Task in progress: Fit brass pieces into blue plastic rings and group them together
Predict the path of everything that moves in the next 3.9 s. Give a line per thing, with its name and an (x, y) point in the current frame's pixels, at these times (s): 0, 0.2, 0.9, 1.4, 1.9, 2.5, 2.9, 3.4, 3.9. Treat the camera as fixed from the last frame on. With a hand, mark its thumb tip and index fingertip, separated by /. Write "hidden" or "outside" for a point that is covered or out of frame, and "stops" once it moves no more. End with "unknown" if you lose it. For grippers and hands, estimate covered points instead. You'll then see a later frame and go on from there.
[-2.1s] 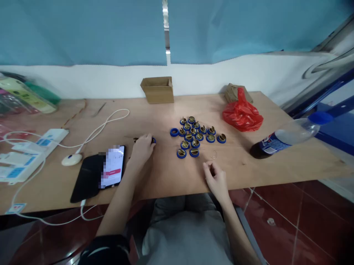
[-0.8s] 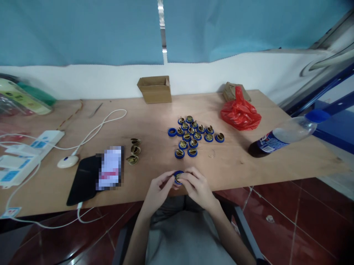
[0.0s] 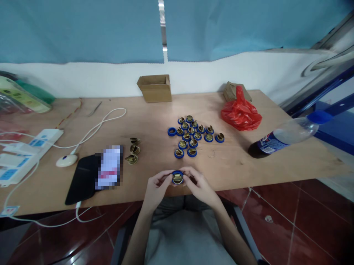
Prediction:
left hand: (174, 175)/(176, 173) (175, 175)/(177, 174) (178, 177)/(178, 170) (175, 172)/(178, 170) (180, 181)/(174, 172) stops
right hand: (183, 176)/(178, 173) (183, 176)/(179, 175) (185, 175)/(181, 167) (185, 176)/(181, 172) (191, 171)/(187, 170) (213, 154)/(216, 156) (206, 163)/(211, 163) (207, 159)/(211, 161) (206, 164)/(202, 161)

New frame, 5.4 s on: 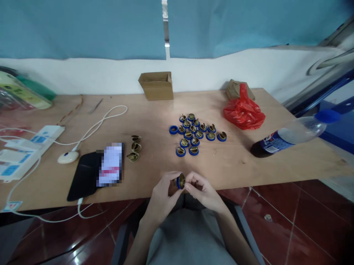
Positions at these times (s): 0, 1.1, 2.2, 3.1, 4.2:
blue ring with brass piece: (181, 181) (181, 180) (178, 181) (174, 159) (174, 156)
round brass piece: (133, 156) (133, 156) (133, 156) (133, 156) (158, 162)
left hand: (181, 185)/(180, 175) (179, 185)/(179, 184) (178, 187)/(176, 183) (174, 162)/(172, 153) (163, 161)/(159, 149)
right hand: (185, 183)/(188, 188) (188, 188)/(178, 190) (181, 187)/(181, 181) (199, 170)/(201, 177) (190, 166)/(193, 173)

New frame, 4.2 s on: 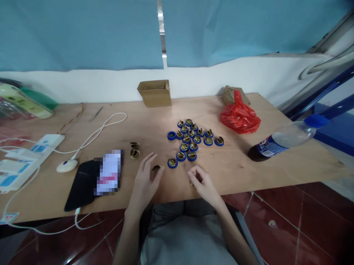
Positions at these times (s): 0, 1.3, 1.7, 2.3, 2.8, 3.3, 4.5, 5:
blue plastic ring: (171, 135) (158, 170) (173, 181) (185, 178) (185, 176) (183, 176) (179, 177) (180, 177)
round brass piece: (156, 169) (157, 170) (171, 183) (184, 180) (185, 178) (183, 178) (179, 176) (180, 175)
left hand: (161, 167)/(158, 155) (160, 171)/(158, 165) (174, 185)/(172, 176) (186, 186)/(183, 170) (181, 181)/(181, 177) (178, 177)/(180, 180) (179, 180)/(179, 173) (181, 180)/(181, 174)
right hand: (188, 171)/(192, 179) (189, 171)/(192, 178) (184, 177)/(183, 177) (189, 181)/(184, 184) (188, 177)/(185, 184) (189, 178)/(185, 186) (194, 174)/(190, 167) (211, 160)/(212, 154)

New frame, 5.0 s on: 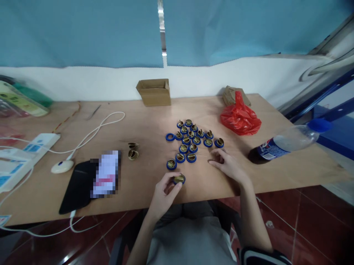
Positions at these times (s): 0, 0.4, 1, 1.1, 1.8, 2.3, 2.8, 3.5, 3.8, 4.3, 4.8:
blue plastic ring: (179, 180) (180, 180) (180, 182) (180, 182) (182, 186) (185, 188) (186, 190) (184, 188) (185, 189) (186, 189) (182, 187)
round brass piece: (179, 179) (180, 180) (180, 181) (181, 182) (184, 186) (186, 188) (187, 190) (183, 191) (182, 194) (184, 193) (180, 189)
left hand: (180, 182)/(180, 177) (182, 184)/(180, 177) (184, 189)/(174, 172) (184, 189)/(173, 172) (185, 193)/(178, 175) (188, 195)/(184, 179) (187, 195)/(185, 183) (177, 194)/(181, 183) (173, 194)/(184, 186) (177, 192)/(185, 186) (179, 190)/(183, 182)
right hand: (210, 162)/(211, 156) (211, 161)/(211, 157) (194, 177)/(202, 171) (192, 181)/(197, 176) (197, 181)/(195, 186) (193, 182)/(192, 188) (191, 191)/(193, 193) (184, 200)/(186, 209) (184, 201)/(181, 208) (185, 198)/(185, 207) (183, 197)/(180, 197)

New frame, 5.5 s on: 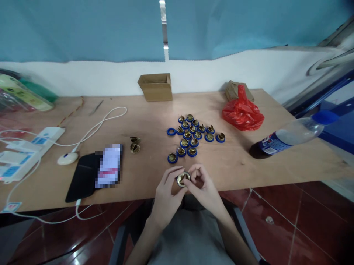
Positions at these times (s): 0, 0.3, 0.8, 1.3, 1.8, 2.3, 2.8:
blue plastic ring: (183, 179) (187, 182) (189, 184) (188, 185) (185, 183) (181, 178) (180, 174)
round brass piece: (183, 180) (186, 183) (187, 185) (188, 186) (187, 182) (181, 177) (179, 175)
left hand: (183, 182)/(184, 171) (188, 186)/(190, 174) (190, 188)/(191, 176) (191, 189)/(190, 177) (188, 186)/(187, 174) (185, 177)/(179, 169) (182, 179)/(181, 170)
right hand: (184, 179)/(188, 173) (185, 179)/(189, 176) (186, 180)/(190, 177) (187, 180)/(190, 176) (195, 175)/(195, 171) (203, 170)/(203, 172) (200, 168)/(200, 170)

